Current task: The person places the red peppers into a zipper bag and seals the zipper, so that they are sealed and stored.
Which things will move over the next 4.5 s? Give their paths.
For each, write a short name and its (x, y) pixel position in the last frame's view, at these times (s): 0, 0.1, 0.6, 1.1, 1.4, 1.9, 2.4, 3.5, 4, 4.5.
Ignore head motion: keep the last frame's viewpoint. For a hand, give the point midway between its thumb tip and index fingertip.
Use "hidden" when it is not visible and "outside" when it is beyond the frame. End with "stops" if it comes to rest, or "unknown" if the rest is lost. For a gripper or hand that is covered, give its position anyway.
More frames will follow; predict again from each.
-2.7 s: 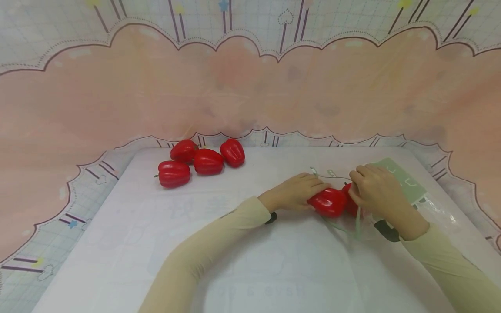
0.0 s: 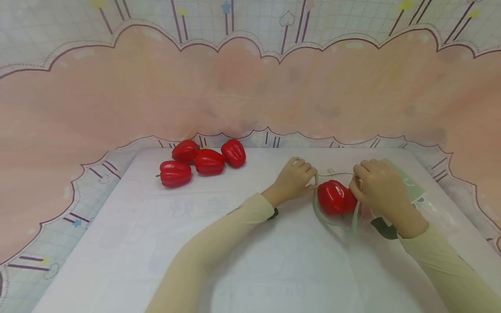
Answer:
red bell pepper: (233, 153) (233, 153) (233, 153) (233, 153) (233, 153) (233, 153) (233, 153) (237, 151) (245, 151) (246, 150)
left hand: (309, 180) (308, 179) (296, 178) (272, 174) (255, 165) (237, 157) (228, 156) (227, 157) (235, 155) (236, 155)

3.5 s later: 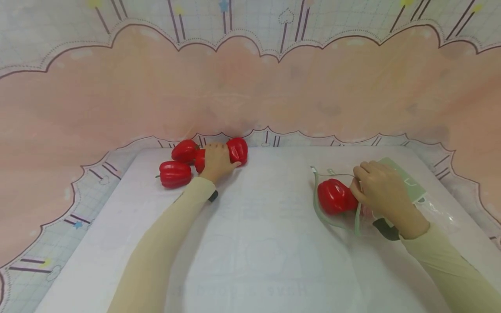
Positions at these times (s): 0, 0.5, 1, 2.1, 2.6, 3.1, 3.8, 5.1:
red bell pepper: (237, 151) (245, 150) (245, 150) (257, 149) (259, 149) (261, 148) (263, 149) (265, 153)
left hand: (226, 157) (235, 155) (236, 155) (249, 151) (250, 151) (251, 151) (251, 150) (254, 155)

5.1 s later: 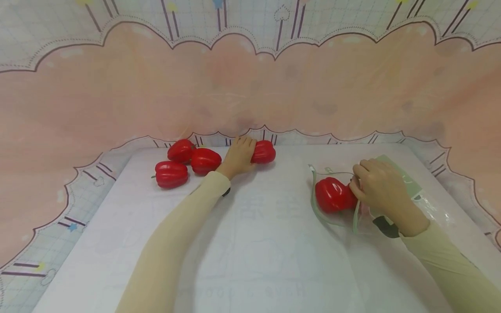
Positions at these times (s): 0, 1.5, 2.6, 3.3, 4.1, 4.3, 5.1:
red bell pepper: (332, 195) (332, 195) (332, 195) (336, 193) (340, 195) (340, 195) (346, 193)
red bell pepper: (262, 152) (287, 184) (305, 194) (310, 195) (318, 196) (319, 196) (322, 192)
left hand: (251, 154) (276, 182) (294, 190) (298, 191) (306, 190) (307, 190) (307, 184)
right hand: (352, 178) (352, 178) (352, 178) (349, 180) (345, 181) (344, 181) (340, 179)

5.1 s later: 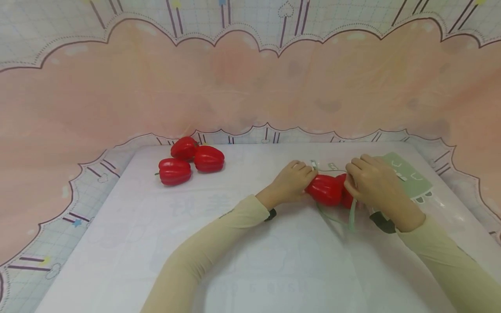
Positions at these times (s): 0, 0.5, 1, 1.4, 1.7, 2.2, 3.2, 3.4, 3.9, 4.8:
left hand: (310, 182) (312, 184) (315, 184) (314, 181) (310, 178) (314, 182) (308, 186) (305, 185) (294, 181) (259, 173)

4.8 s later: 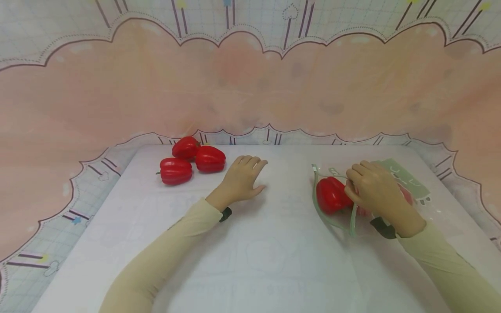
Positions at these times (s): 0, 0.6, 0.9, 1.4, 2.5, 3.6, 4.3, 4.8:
left hand: (261, 174) (239, 164) (229, 160) (217, 158) (212, 164) (206, 165) stops

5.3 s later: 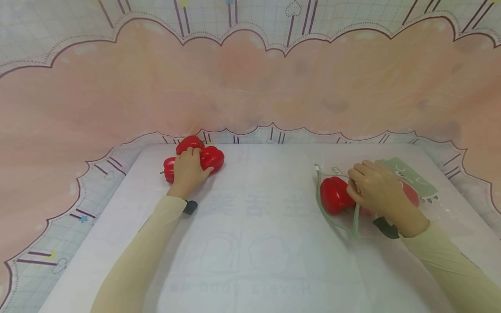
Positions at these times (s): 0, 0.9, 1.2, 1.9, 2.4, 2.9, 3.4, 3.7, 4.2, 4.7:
red bell pepper: (211, 159) (212, 160) (215, 160) (221, 160) (223, 160) (225, 160) (230, 159) (235, 159) (244, 158) (254, 161)
left hand: (201, 162) (200, 164) (204, 163) (210, 163) (211, 164) (215, 163) (218, 161) (223, 160) (233, 158) (241, 160)

